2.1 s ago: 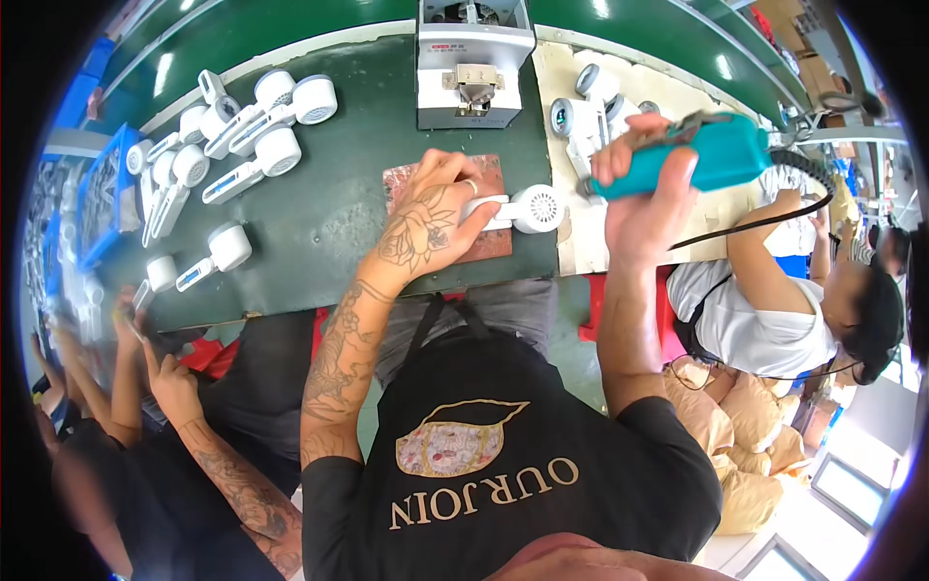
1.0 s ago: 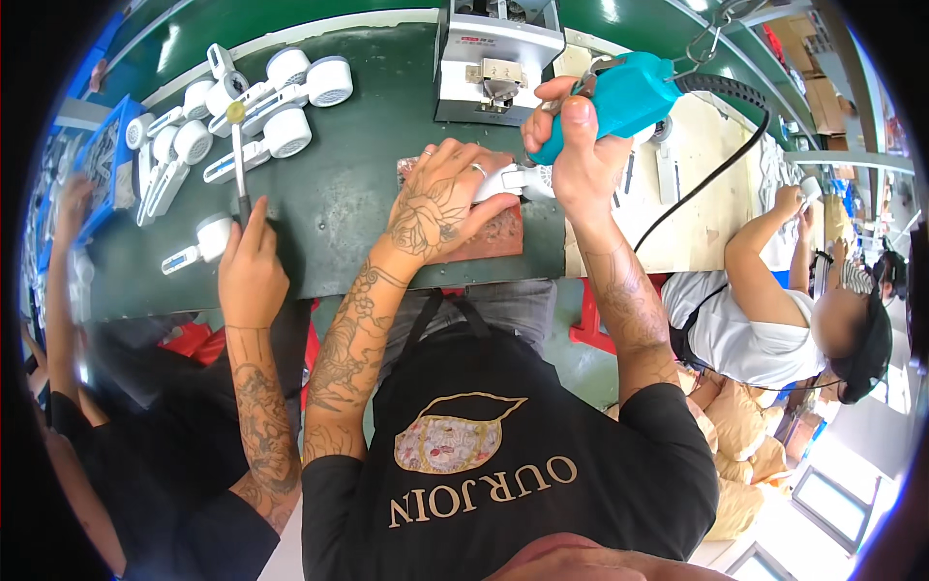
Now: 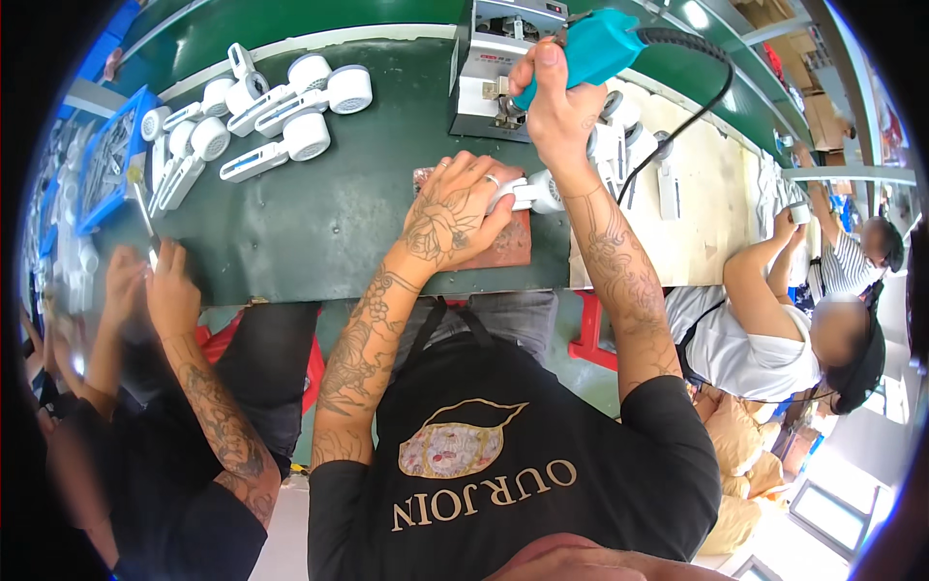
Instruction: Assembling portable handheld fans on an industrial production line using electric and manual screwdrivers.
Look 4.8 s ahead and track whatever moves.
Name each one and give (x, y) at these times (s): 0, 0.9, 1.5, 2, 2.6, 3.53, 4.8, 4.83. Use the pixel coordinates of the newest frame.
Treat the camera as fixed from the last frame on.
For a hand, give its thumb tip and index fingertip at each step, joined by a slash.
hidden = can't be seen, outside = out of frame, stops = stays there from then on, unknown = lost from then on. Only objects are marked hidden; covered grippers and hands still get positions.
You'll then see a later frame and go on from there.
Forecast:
teal electric screwdriver: (584, 58) (622, 155) (665, 231) (668, 284) (679, 298) (630, 173) (640, 164) (651, 158)
white handheld fan: (523, 193) (529, 191) (505, 207) (160, 251) stops
white handheld fan: (598, 156) (598, 156) (598, 156) (598, 156) (589, 147) (516, 208) (522, 210) (527, 206)
left hand: (507, 198)/(518, 173) (505, 200)/(513, 174) (461, 220)/(481, 191) (538, 198)/(514, 175) (589, 182)/(565, 160) (513, 226)/(512, 195) stops
right hand: (539, 43)/(529, 50) (587, 146)/(561, 151) (695, 242)/(622, 201) (668, 311)/(616, 262) (666, 327)/(618, 267) (610, 179)/(560, 140) (624, 168)/(567, 118) (635, 153)/(577, 107)

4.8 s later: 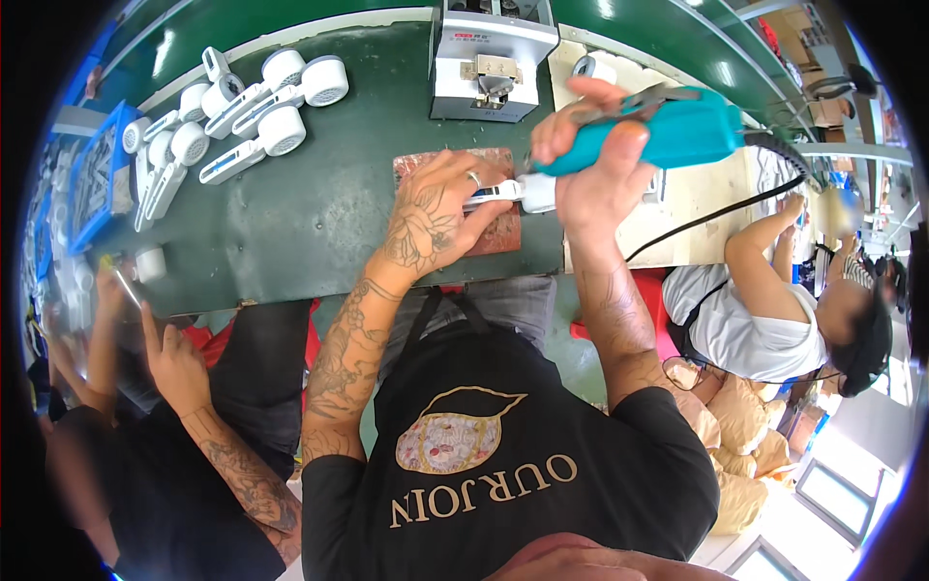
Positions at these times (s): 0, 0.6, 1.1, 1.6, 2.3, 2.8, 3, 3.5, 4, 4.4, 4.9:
teal electric screwdriver: (646, 135) (560, 26) (610, 96) (594, 105) (574, 26) (627, 130) (622, 133) (606, 138) (683, 260) (671, 287) (674, 298)
white handheld fan: (515, 192) (516, 183) (514, 179) (509, 179) (512, 182) (505, 178) (506, 179) (504, 177) (314, 154) (179, 202) (179, 202)
white handheld fan: (592, 68) (592, 68) (592, 68) (592, 68) (592, 68) (592, 68) (592, 68) (592, 68) (592, 68) (592, 68) (609, 85)
left hand: (505, 207)/(501, 180) (511, 200)/(507, 164) (509, 197)/(502, 159) (509, 197)/(500, 160) (496, 187)/(509, 158) (497, 188)/(502, 158) (498, 189)/(501, 158) (493, 185)/(497, 161) (295, 177)/(299, 146) (612, 155)/(587, 126) (597, 116)/(577, 102)
right hand: (628, 130)/(564, 83) (512, 19)/(500, 25) (565, 85)/(541, 82) (544, 97)/(538, 114) (527, 5)/(515, 16) (592, 119)/(554, 110) (585, 124)/(550, 115) (560, 137)/(544, 143) (688, 289)/(627, 229) (650, 323)/(609, 255) (653, 330)/(612, 262)

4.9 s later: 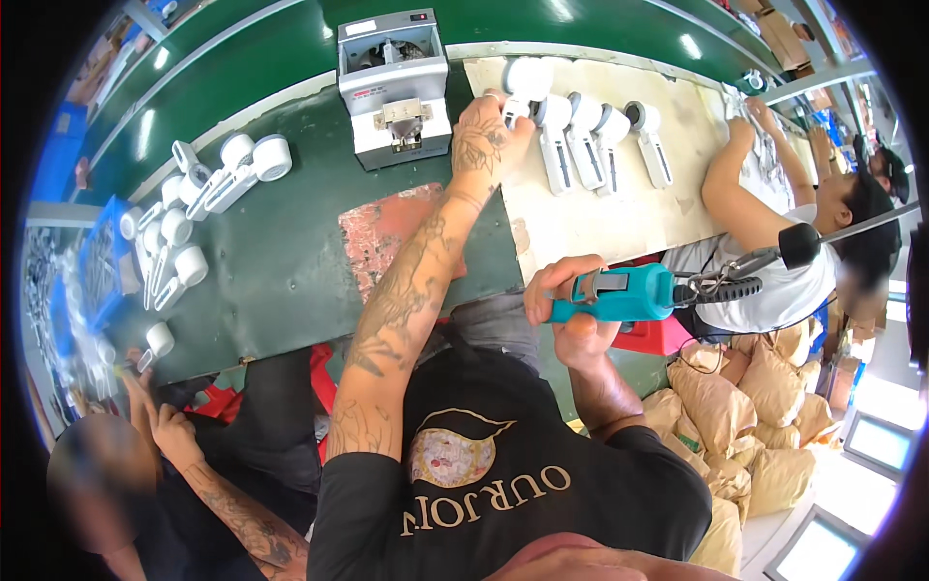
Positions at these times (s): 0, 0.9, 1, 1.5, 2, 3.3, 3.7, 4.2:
teal electric screwdriver: (613, 295) (437, 48) (432, 56) (494, 112) (482, 119) (499, 133) (500, 145) (576, 225)
white handheld fan: (523, 90) (440, 210) (439, 211) (442, 208) (441, 207) (439, 208) (440, 207) (431, 234)
left hand: (527, 123)/(507, 114) (444, 229)/(435, 193) (445, 228)/(437, 191) (447, 226)/(438, 190) (447, 225)/(435, 191) (430, 221)/(436, 190) (431, 219)/(435, 191) (384, 250)/(392, 224)
right hand: (585, 334)/(544, 270) (389, 55)/(392, 65) (383, 64)/(391, 74) (443, 112)/(437, 117) (433, 126)/(444, 139) (451, 140)/(443, 139) (448, 158)/(451, 165) (564, 237)/(508, 202)

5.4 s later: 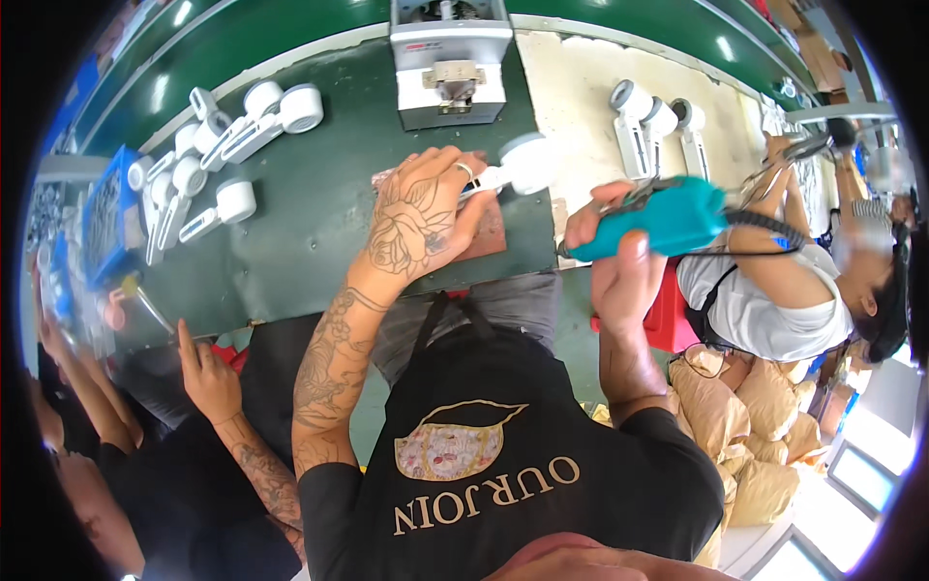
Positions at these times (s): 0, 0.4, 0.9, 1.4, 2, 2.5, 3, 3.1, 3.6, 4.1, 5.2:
teal electric screwdriver: (650, 224) (532, 32) (582, 67) (702, 152) (682, 141) (657, 188) (594, 153) (584, 152) (570, 139) (557, 142) (519, 117)
white handheld fan: (508, 170) (488, 204) (488, 177) (549, 99) (567, 106) (554, 119) stops
pair of white handheld fans: (171, 199) (171, 199) (171, 199) (171, 199) (171, 199) (171, 199) (175, 206) (177, 205) (199, 190) (200, 194) (207, 217)
left hand: (487, 196)/(477, 174) (485, 217)/(480, 181) (486, 204)/(474, 169) (538, 148)/(543, 123) (535, 160)/(544, 139) (369, 139)/(356, 120) (177, 190)/(153, 217) (174, 180)/(154, 210) (201, 176)/(183, 189) (200, 193)/(187, 204) (214, 206)/(202, 216)
right hand: (637, 237)/(596, 186) (509, 16)/(479, 26) (565, 61)/(538, 53) (682, 164)/(664, 129) (603, 170)/(621, 136) (611, 201)/(628, 159) (565, 167)/(580, 128) (560, 164)/(575, 125) (543, 149)/(562, 114) (535, 162)/(550, 129) (504, 160)/(521, 113)

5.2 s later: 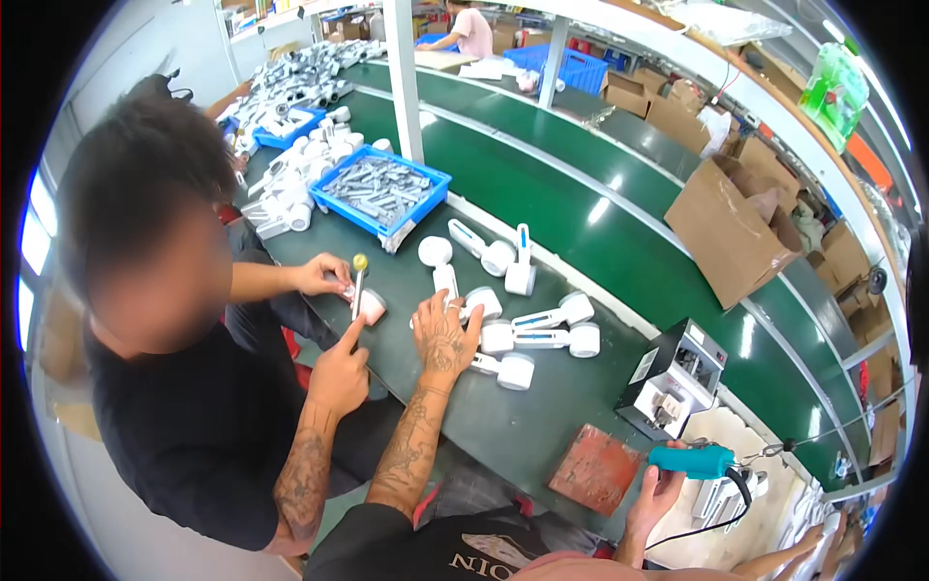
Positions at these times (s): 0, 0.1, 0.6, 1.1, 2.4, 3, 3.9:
teal electric screwdriver: (694, 460) (695, 460) (711, 450) stops
pink handheld fan: (364, 304) (364, 304) (364, 304) (364, 304) (364, 304) (519, 436) (512, 449)
left hand: (481, 311)/(461, 300) (485, 308)/(464, 296) (488, 304)/(468, 296) (490, 304)/(463, 292) (504, 454)/(526, 443) (494, 455)/(535, 470) (504, 446)/(510, 436)
right hand: (655, 468)/(680, 447) (652, 471)/(677, 451) (645, 487)/(648, 479) (649, 489)/(645, 483) (641, 490)/(642, 483) (635, 491)/(637, 483) (674, 457)/(705, 443)

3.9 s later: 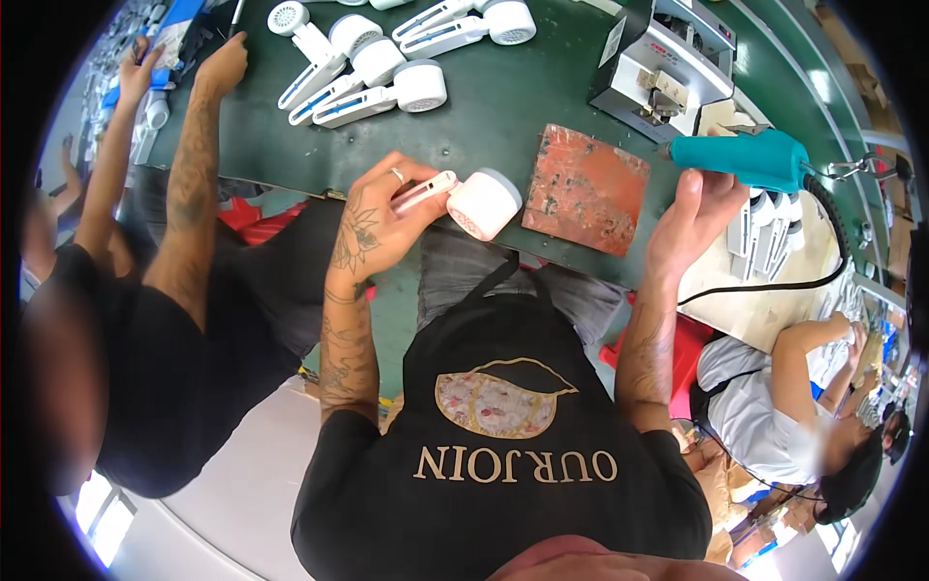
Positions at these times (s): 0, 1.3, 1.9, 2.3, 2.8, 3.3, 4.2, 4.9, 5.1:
pink handheld fan: (462, 199) (439, 64) (505, 67) (540, 76) (545, 82) stops
green-handled manual screwdriver: hidden (477, 150) (441, 186) (542, 302) (657, 313) (740, 283) (788, 129) (778, 120) (783, 115)
left hand: (440, 200)/(443, 183) (433, 77)/(420, 73) (489, 80)/(460, 75) (525, 88)/(498, 78) (595, 128)/(605, 94) (599, 193)/(602, 158) (694, 74)/(722, 16) (658, 74)/(708, 14) (642, 68)/(693, 5)
right hand: (692, 168)/(732, 151) (491, 153)/(511, 129) (449, 225)/(451, 204) (545, 335)/(559, 313) (658, 331)/(669, 308) (743, 285)/(751, 264) (782, 150)/(788, 134) (776, 126)/(776, 114) (796, 127)/(794, 117)

